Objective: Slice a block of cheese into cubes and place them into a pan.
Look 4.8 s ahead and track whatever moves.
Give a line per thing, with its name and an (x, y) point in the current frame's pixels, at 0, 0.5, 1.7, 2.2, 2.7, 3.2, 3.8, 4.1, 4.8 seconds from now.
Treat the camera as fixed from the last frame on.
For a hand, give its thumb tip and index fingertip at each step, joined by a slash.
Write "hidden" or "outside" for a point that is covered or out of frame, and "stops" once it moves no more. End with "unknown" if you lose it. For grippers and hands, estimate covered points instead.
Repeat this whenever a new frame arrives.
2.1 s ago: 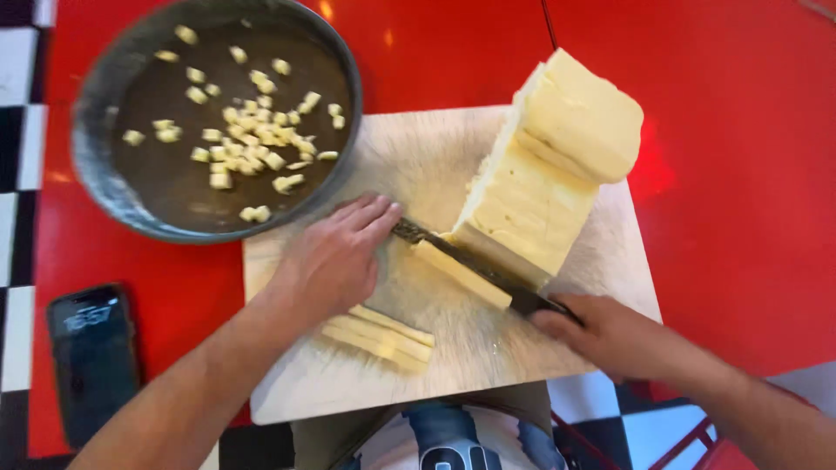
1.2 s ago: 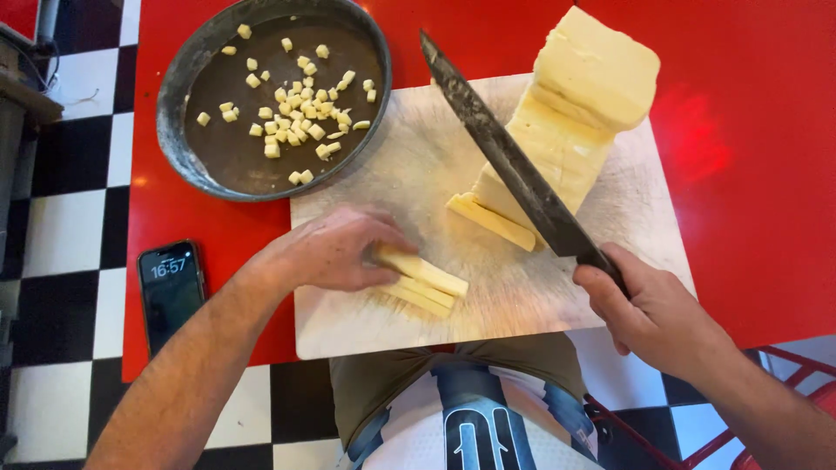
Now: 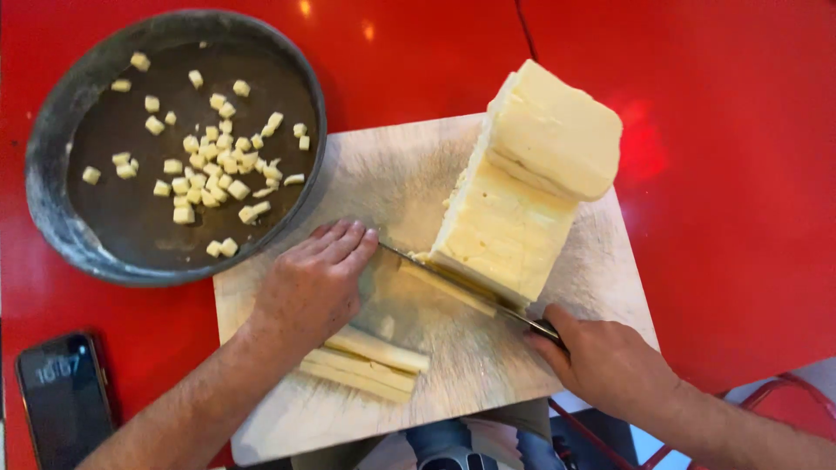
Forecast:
large black-handled knife: (478, 295) (457, 340) (556, 290) (536, 306) (506, 316) (496, 324) (468, 374) (471, 378) (466, 370)
bunch of cut cheese pieces: (366, 366) (366, 366) (366, 366) (366, 366) (387, 377) (390, 358) (404, 364) (405, 366) (393, 380)
cheese stick: (447, 289) (429, 336) (391, 365) hidden hidden hidden hidden hidden hidden
thin cheese stick: hidden (456, 305) (455, 316) (427, 336) (397, 379) hidden hidden hidden hidden
left hand: (346, 274)/(369, 232) (391, 338)/(413, 299) (415, 321)/(410, 307) (411, 345)/(418, 330) (375, 388)/(397, 368) (385, 406)/(406, 344) (423, 385)/(390, 355) (427, 385)/(390, 350) (326, 332)/(362, 303)
right hand: (534, 344)/(547, 323) (517, 349)/(526, 398) (612, 374)/(593, 395) (598, 394)/(586, 398) (563, 405)/(566, 407) (548, 403)/(555, 408) (521, 433)/(541, 409) (527, 438)/(545, 413) (512, 421)/(533, 405)

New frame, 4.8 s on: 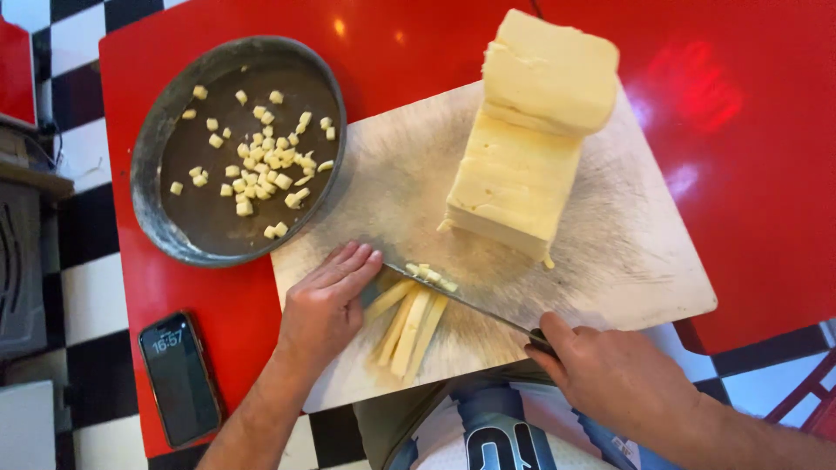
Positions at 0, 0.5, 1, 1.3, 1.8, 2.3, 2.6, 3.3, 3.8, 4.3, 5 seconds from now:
large black-handled knife: (481, 309) (480, 305) (471, 311) (470, 307) (458, 304) (474, 284) (453, 313) (443, 314) (468, 283) (451, 327) (435, 328)
bunch of cut cheese pieces: (411, 324) (411, 312) (416, 321) (411, 322) (402, 324) (406, 320) (406, 319) (388, 331) (404, 324) (397, 333) (386, 344)
left hand: (346, 284)/(375, 253) (435, 335)/(390, 288) (436, 334)/(389, 296) (424, 332)/(375, 280) (340, 300)/(351, 261) (403, 336)/(397, 313) (404, 333)/(396, 317) (317, 303)/(334, 270) (407, 340)/(392, 313) (404, 348)/(385, 320) (335, 321)/(341, 288)
right hand: (533, 356)/(556, 341) (529, 352)/(543, 329) (537, 364)/(553, 338) (532, 357)/(553, 335) (525, 348)/(542, 325) (525, 336)/(542, 323) (514, 362)/(534, 337) (513, 355)/(527, 329) (516, 332)/(529, 336) (513, 378)/(526, 352) (506, 366)/(515, 338)

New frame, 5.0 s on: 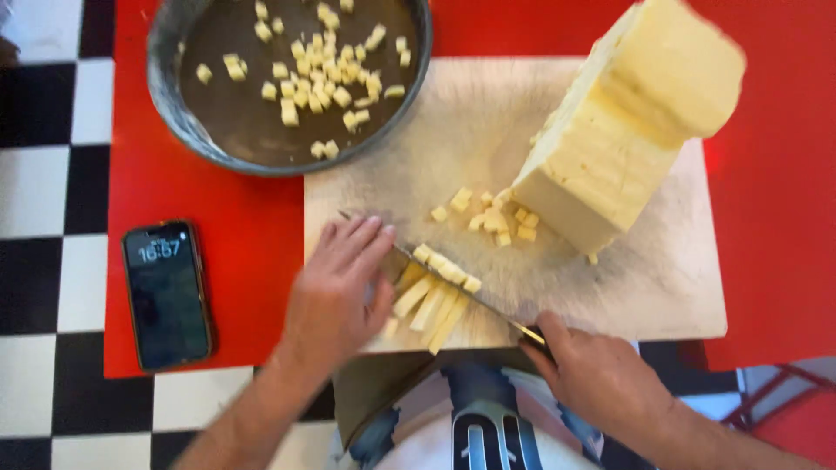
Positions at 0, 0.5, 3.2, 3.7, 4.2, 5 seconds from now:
large black-handled knife: (475, 299) (504, 267) hidden (473, 272) (471, 302) (469, 313)
bunch of cut cheese pieces: (431, 303) (441, 317) (439, 282) (430, 291) (438, 305) (437, 307)
left hand: (379, 267)/(396, 234) (465, 331)/(437, 280) (419, 301)/(427, 284) (432, 335)/(426, 312) (448, 327)/(430, 301) (355, 273)/(377, 249)
right hand: (528, 352)/(541, 327) (541, 322)/(550, 328) unknown

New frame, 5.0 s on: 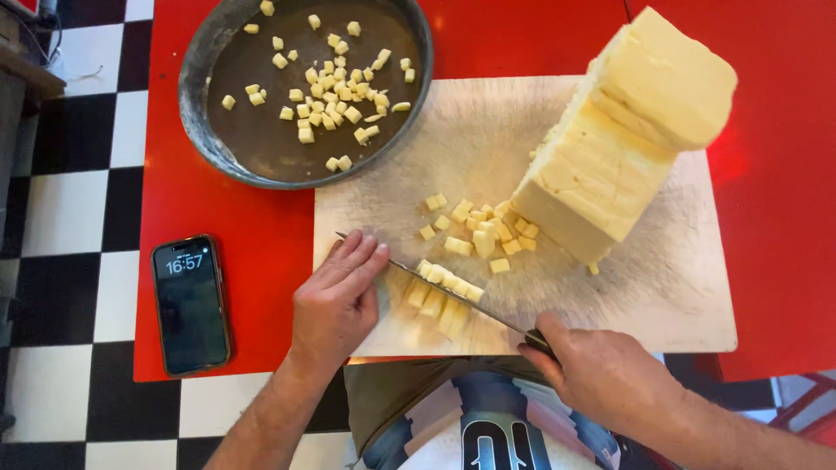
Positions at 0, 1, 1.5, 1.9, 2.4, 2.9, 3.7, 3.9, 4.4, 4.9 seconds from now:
large black-handled knife: (473, 305) (454, 282) (456, 306) (454, 307) (456, 309) (456, 295) (442, 322) (445, 323) (446, 317) (470, 297)
bunch of cut cheese pieces: (441, 300) (424, 314) (417, 306) (421, 302) (421, 302) (419, 312) (422, 313) (422, 313) (418, 309) (423, 284)
left hand: (364, 269)/(383, 245) (439, 343)/(423, 328) (434, 316)/(410, 305) (358, 286)/(366, 260) (401, 310)/(393, 294) (426, 325)/(409, 315) (343, 298)/(355, 271) (345, 301)/(354, 272) (434, 334)/(416, 325) (394, 300)/(373, 297)
right hand: (527, 355)/(544, 336) (517, 300)/(522, 281) (516, 357)/(531, 337) (514, 358)/(532, 336) (505, 357)/(525, 338) (514, 353)/(519, 337) (512, 375)/(528, 355) (511, 370)/(526, 350) (499, 365)/(512, 345) (532, 354)/(544, 334)

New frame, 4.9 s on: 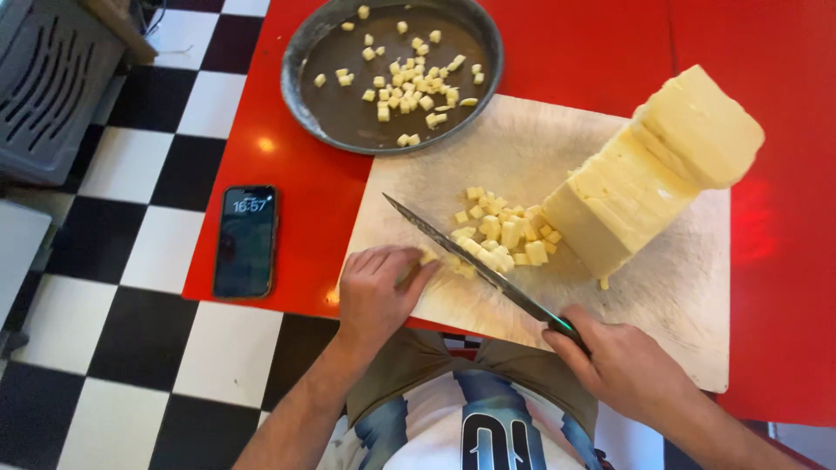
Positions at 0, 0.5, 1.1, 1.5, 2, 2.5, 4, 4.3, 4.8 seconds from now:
large black-handled knife: (499, 282) (498, 298) (500, 293) (510, 287) (546, 265) (577, 241) (648, 211) (645, 225) (658, 214)
bunch of cut cheese pieces: (460, 261) (486, 240) (486, 240) (486, 240) (490, 268) (507, 270) (485, 288) stops
left hand: (433, 266)/(416, 259) (431, 269)/(407, 254) (424, 265)/(409, 228) (425, 251)/(433, 217) (467, 249)/(496, 216) (481, 257)/(485, 229) (393, 107)/(394, 78) (381, 150)/(389, 115) (402, 192)/(399, 188)
right hand: (549, 342)/(562, 328) (553, 353)/(573, 337) (551, 348)/(572, 331) (559, 323)/(572, 349) (578, 291)/(581, 323) (630, 292)/(626, 293) (677, 282)/(708, 233) (686, 277)/(720, 253) (465, 211)/(474, 187)

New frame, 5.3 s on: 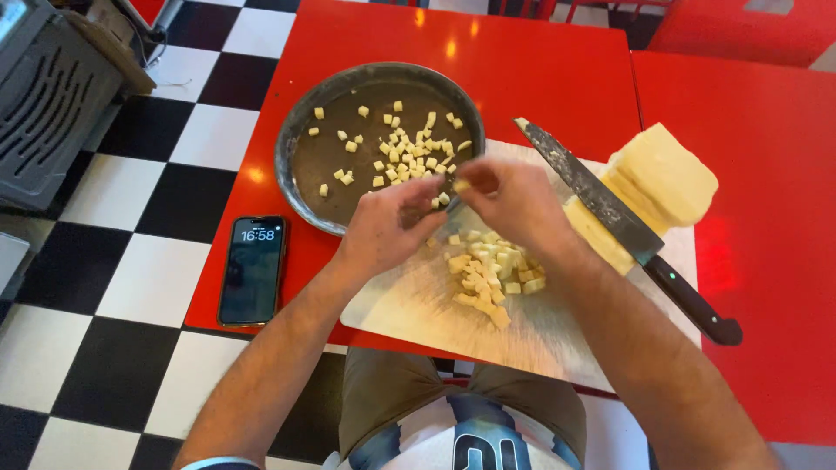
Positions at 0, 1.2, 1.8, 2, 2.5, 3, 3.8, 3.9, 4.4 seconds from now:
small clump of cheese cubes: hidden hidden hidden hidden hidden hidden (456, 263) (451, 234) (423, 180)
left hand: (439, 219)/(438, 181) (385, 189)/(389, 166) (436, 261)/(433, 258) (419, 231)/(427, 220) (425, 220)/(426, 191) (442, 236)/(450, 196) (455, 279)/(456, 255) (449, 251)/(450, 224) (421, 188)/(410, 164)
right hand: (468, 201)/(466, 186) (415, 182)/(410, 168) (459, 245)/(465, 240) (465, 236)/(464, 229) (447, 189)/(446, 170) (461, 223)/(461, 206) (464, 269)/(472, 257) (456, 243)/(459, 231) (431, 192)/(434, 179)

